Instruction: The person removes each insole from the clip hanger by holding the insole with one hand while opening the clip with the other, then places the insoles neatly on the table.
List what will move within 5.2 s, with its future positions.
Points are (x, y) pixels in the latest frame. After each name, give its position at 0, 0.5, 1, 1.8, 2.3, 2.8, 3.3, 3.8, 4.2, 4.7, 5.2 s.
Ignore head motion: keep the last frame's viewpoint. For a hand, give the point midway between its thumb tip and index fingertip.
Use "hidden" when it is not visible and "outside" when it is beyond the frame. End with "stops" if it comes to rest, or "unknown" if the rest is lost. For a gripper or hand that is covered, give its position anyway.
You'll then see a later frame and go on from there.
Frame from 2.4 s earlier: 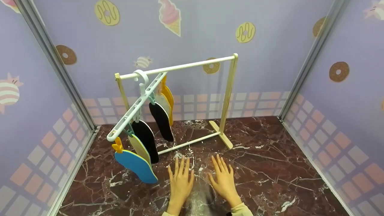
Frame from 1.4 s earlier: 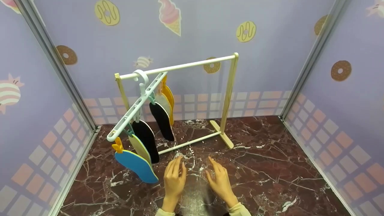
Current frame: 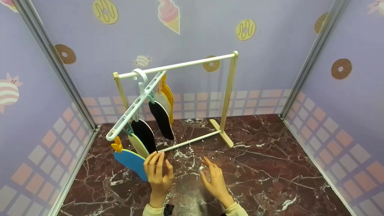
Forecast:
blue insole: (134, 164) (134, 164) (134, 164) (134, 164) (134, 164) (134, 164) (134, 164) (134, 164) (148, 164) (147, 166) (144, 168)
left hand: (163, 154) (149, 155) (128, 157) (114, 151) (115, 146) (117, 144) (119, 141) (120, 139) stops
right hand: (200, 162) (197, 163) (193, 162) (190, 159) (183, 156) (176, 157) (167, 156) (158, 158) (152, 158) (148, 158) (147, 159)

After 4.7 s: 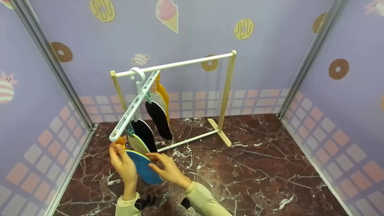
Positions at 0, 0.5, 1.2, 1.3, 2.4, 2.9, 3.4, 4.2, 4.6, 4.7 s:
blue insole: (143, 167) (142, 168) (144, 170) (144, 169) (149, 166) (154, 162) (163, 158) (180, 152) (188, 153) (190, 154)
right hand: (146, 157) (145, 158) (144, 160) (146, 160) (152, 158) (159, 154) (168, 150) (184, 144) (192, 142) (193, 142)

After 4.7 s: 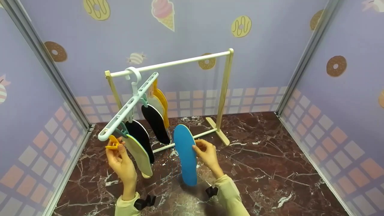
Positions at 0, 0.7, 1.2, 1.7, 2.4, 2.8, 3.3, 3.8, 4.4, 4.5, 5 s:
blue insole: (187, 155) (193, 163) (195, 168) (195, 172) (195, 175) (196, 177) stops
right hand: (191, 142) (195, 146) (196, 150) (196, 152) (196, 155) unknown

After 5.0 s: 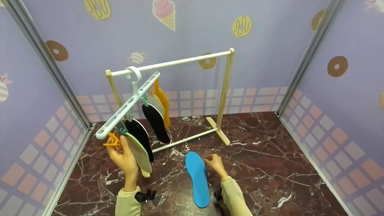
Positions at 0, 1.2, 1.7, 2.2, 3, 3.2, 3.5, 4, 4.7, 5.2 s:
beige insole: (140, 153) (140, 153) (140, 153) (140, 153) (140, 153) (140, 153) (140, 153) (145, 155) stops
left hand: (117, 133) (116, 127) (116, 125) (115, 126) (118, 126) stops
right hand: (203, 156) (194, 142) (187, 137) (177, 138) (161, 143) (158, 144) (154, 147) (149, 149) stops

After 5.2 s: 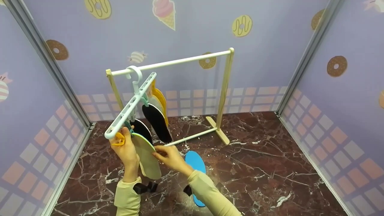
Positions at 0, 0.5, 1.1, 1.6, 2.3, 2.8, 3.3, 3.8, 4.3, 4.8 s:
beige insole: (147, 156) (147, 158) (146, 157) (146, 157) (149, 159) (151, 158) (157, 156) (162, 155) (170, 154) (178, 153)
left hand: (120, 123) (116, 123) (116, 122) (118, 122) (116, 122) (116, 123) (113, 125) stops
right hand: (150, 150) (149, 150) (149, 151) (150, 152) (154, 152) (156, 151) (162, 150) (168, 148) (175, 147) (183, 144)

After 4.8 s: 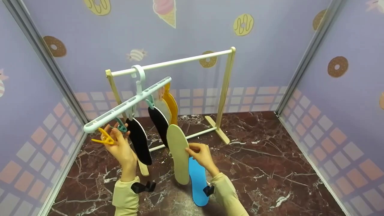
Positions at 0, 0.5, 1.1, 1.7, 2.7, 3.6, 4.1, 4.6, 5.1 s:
beige insole: (179, 154) (187, 154) (192, 159) (194, 164) (195, 173) (196, 176) (197, 177) stops
left hand: (110, 125) (113, 126) (117, 125) (118, 125) (118, 125) (118, 125) stops
right hand: (184, 145) (191, 144) (195, 145) (197, 148) (195, 155) (196, 158) (200, 160) (205, 163) (205, 164)

